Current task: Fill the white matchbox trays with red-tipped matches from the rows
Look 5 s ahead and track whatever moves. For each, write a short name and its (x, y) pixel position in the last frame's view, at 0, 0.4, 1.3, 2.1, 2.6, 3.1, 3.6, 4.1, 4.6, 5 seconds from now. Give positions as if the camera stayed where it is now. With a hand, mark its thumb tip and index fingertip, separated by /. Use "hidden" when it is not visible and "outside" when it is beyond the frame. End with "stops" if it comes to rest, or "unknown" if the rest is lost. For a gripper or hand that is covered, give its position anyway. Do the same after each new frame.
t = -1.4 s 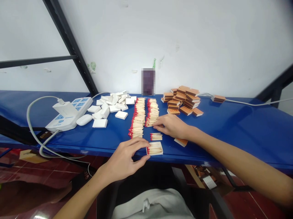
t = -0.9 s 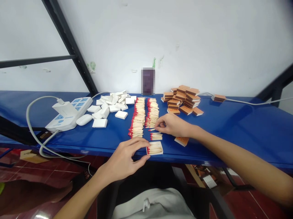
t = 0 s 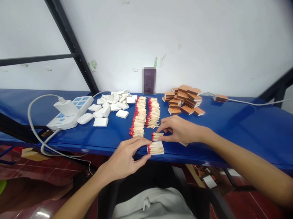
small bunch of red-tipped matches: (157, 137) (158, 137) (157, 137) (159, 136) (158, 134) (158, 134) (155, 144) (154, 144) (154, 145) hidden
left hand: (148, 154)/(152, 145) (148, 154)/(152, 146) (148, 154)/(152, 146) (148, 154)/(152, 146) (147, 155)/(151, 146) (147, 153)/(152, 141) (147, 153)/(149, 138) (148, 153)/(151, 148) (147, 153)/(151, 150) (148, 152)/(153, 147)
right hand: (159, 139)/(159, 138) (159, 136)/(158, 136) (159, 139)/(159, 140) (161, 137)/(163, 137) (164, 135)/(163, 136) (163, 136)/(163, 137) (160, 147)/(155, 147) (159, 144)/(159, 143) (157, 148)/(159, 146) (157, 148)/(160, 145)

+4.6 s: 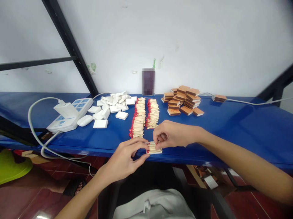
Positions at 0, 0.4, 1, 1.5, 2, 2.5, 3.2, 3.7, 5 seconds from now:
small bunch of red-tipped matches: hidden hidden hidden (154, 127) (153, 133) (153, 133) (155, 132) (155, 132) (153, 134)
right hand: (157, 150)/(159, 148) (156, 149)/(159, 146) (155, 147)/(160, 144) (160, 126)/(159, 129) (161, 133)/(162, 134) (158, 131)/(163, 133) (166, 130)/(167, 132) (166, 132)/(163, 132) (154, 134)/(157, 135)

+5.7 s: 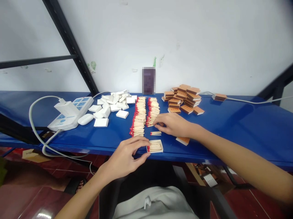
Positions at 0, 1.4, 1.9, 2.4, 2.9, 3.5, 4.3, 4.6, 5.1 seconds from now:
small bunch of red-tipped matches: (156, 133) (156, 133) (156, 133) (156, 133) (156, 134) (157, 135) (157, 135) (157, 135) (153, 145)
right hand: (156, 126)/(154, 128) (156, 136)/(156, 133) (157, 136)/(158, 134) (157, 136)/(157, 134) (156, 136)/(157, 135) (158, 138)/(158, 137) (162, 137)/(162, 137) (161, 136)/(164, 138) (156, 147)/(157, 148)

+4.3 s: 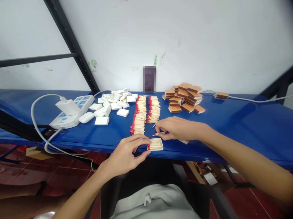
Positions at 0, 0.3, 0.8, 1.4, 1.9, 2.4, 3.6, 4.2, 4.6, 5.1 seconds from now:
brown matchbox sleeve: (185, 142) (185, 142) (185, 142) (185, 142) (185, 142) (185, 142) (163, 145) (230, 88) (223, 91) (221, 91)
small bunch of red-tipped matches: (157, 134) (157, 133) (153, 143) (154, 141) (154, 141) hidden hidden hidden hidden hidden
left hand: (148, 151)/(152, 145) (147, 150)/(151, 142) (148, 149)/(151, 144) (148, 149)/(154, 144) (148, 149)/(154, 144) (147, 149)/(153, 145) (154, 164)/(152, 138) (150, 154)/(150, 142) (150, 151)/(151, 143) (149, 150)/(151, 143)
right hand: (162, 136)/(162, 136) (161, 134)/(164, 136) (156, 145)/(157, 147) (157, 142)/(157, 144) (156, 141)/(157, 142) (177, 133)/(168, 126) (167, 154)/(159, 142) (228, 90)/(225, 89) (219, 95)/(220, 92) (215, 94)/(219, 91)

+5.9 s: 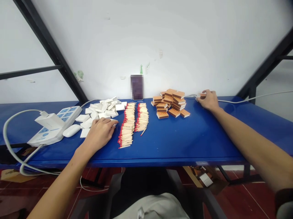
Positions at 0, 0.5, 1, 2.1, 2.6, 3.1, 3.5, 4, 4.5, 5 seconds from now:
empty white matchbox tray: (114, 121) (141, 151) (142, 153) (143, 154) stops
brown matchbox sleeve: (162, 105) (162, 106) (161, 105) hidden hidden hidden hidden (169, 126) hidden hidden
left hand: (115, 126)/(118, 123) (144, 161)/(153, 156) (146, 157)/(149, 156) (140, 158)/(139, 149) (139, 161)/(139, 150) stops
right hand: (197, 98)/(202, 93) (166, 113)/(164, 111) (163, 111)/(166, 112) (146, 131)/(147, 133) (147, 135)/(147, 135) (146, 134)/(147, 135) (146, 133)/(147, 135) (146, 137)/(148, 138) (144, 131)/(144, 133) (148, 133)/(149, 135)

